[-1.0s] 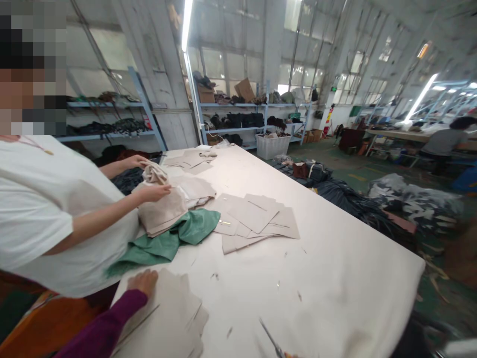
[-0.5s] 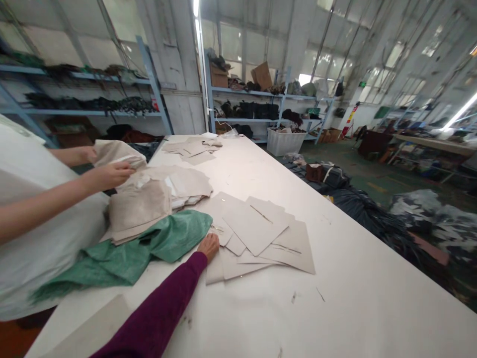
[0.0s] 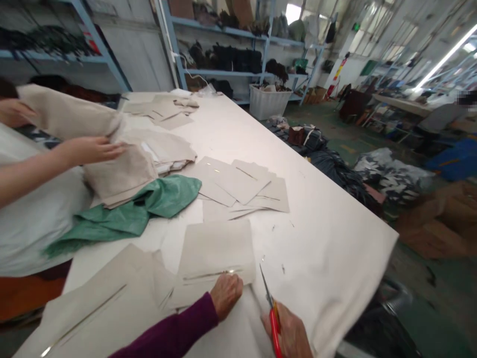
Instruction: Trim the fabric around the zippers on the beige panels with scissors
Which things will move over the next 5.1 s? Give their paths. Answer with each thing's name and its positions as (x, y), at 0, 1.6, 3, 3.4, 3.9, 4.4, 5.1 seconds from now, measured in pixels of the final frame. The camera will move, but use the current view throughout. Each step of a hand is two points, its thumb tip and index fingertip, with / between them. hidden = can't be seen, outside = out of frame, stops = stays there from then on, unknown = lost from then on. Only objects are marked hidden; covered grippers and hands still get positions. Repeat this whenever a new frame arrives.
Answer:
scissors with red and yellow handles: hidden (276, 299) outside outside outside outside outside
beige zippered panel: (215, 261) (244, 309) outside outside outside outside outside
left hand: (234, 286)/(236, 287) outside outside outside outside outside outside

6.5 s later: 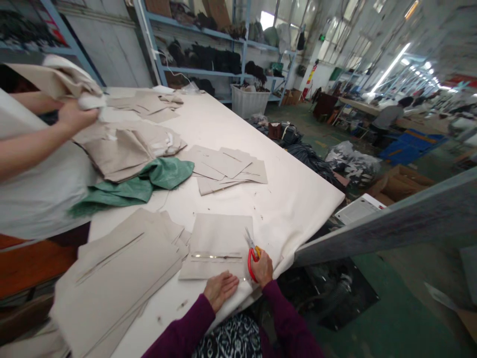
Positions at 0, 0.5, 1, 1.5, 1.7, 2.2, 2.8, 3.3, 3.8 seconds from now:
scissors with red and yellow handles: (253, 254) (255, 264) (256, 292) (232, 307) (229, 304) (226, 306) (228, 305) (226, 306) (224, 304)
beige zippered panel: (218, 247) (218, 249) (187, 250) (170, 265) (172, 268) (175, 274) (180, 274) stops
left hand: (229, 271)/(230, 275) (227, 258)/(229, 252) (197, 257)/(205, 243) (173, 265)/(190, 251) (176, 266)/(189, 255) (184, 269)/(195, 261) stops
right hand: (252, 254)/(254, 255) (240, 269)/(248, 271) (254, 308)/(252, 317) (235, 302)/(232, 347) (231, 300)/(225, 345) (234, 293)/(223, 349) (234, 293)/(227, 353) (219, 315)/(233, 342) (213, 317)/(238, 336)

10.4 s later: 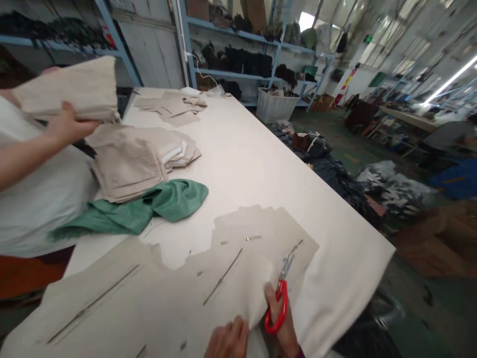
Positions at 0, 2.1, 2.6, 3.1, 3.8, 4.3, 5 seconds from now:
scissors with red and yellow handles: (282, 289) hidden outside outside outside outside outside
stack of beige zippered panels: (261, 259) (256, 325) stops
beige zippered panel: (227, 286) outside outside outside outside outside outside
beige zippered panel: (253, 239) (246, 262) stops
left hand: (231, 341)/(245, 332) outside outside outside outside (194, 296)/(191, 284) outside/(176, 341)

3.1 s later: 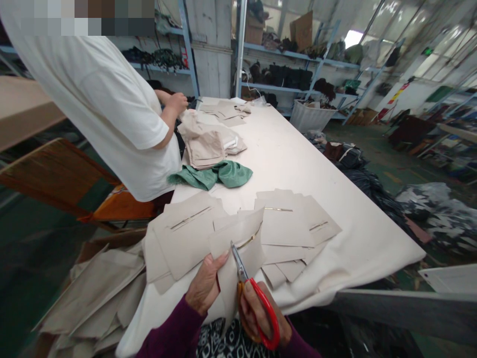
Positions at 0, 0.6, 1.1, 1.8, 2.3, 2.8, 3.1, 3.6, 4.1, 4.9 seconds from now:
scissors with red and yellow handles: (250, 286) (256, 285) (278, 289) (287, 269) (289, 261) (293, 263) (294, 264) (292, 267) (289, 269) (293, 271)
beige zippered panel: (237, 253) (244, 266) (244, 261) (257, 253) (238, 260) (242, 270) (245, 271) (248, 273) (246, 278) (255, 286)
left hand: (233, 252)/(235, 245) (211, 247)/(209, 247) (247, 228)/(245, 222) (254, 223)/(253, 225) (251, 226)/(250, 227) (255, 233)/(256, 232) (257, 237)/(256, 234) (256, 238)/(251, 231) (262, 253)/(262, 246) (271, 260)/(273, 252)

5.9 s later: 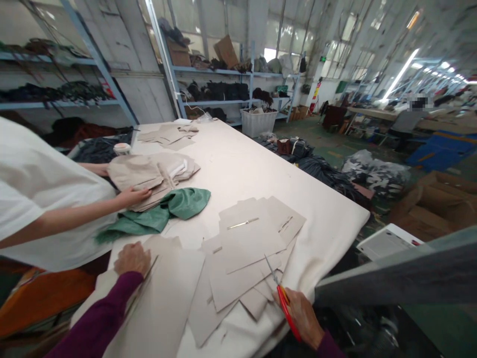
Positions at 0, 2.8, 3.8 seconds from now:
scissors with red and yellow handles: (280, 291) (247, 237) (247, 281)
beige zippered panel: (155, 298) (139, 294) (139, 294)
beige zippered panel: (248, 234) hidden (207, 250)
right hand: (277, 291)/(282, 305) (249, 242)/(250, 238) (247, 287)/(247, 288)

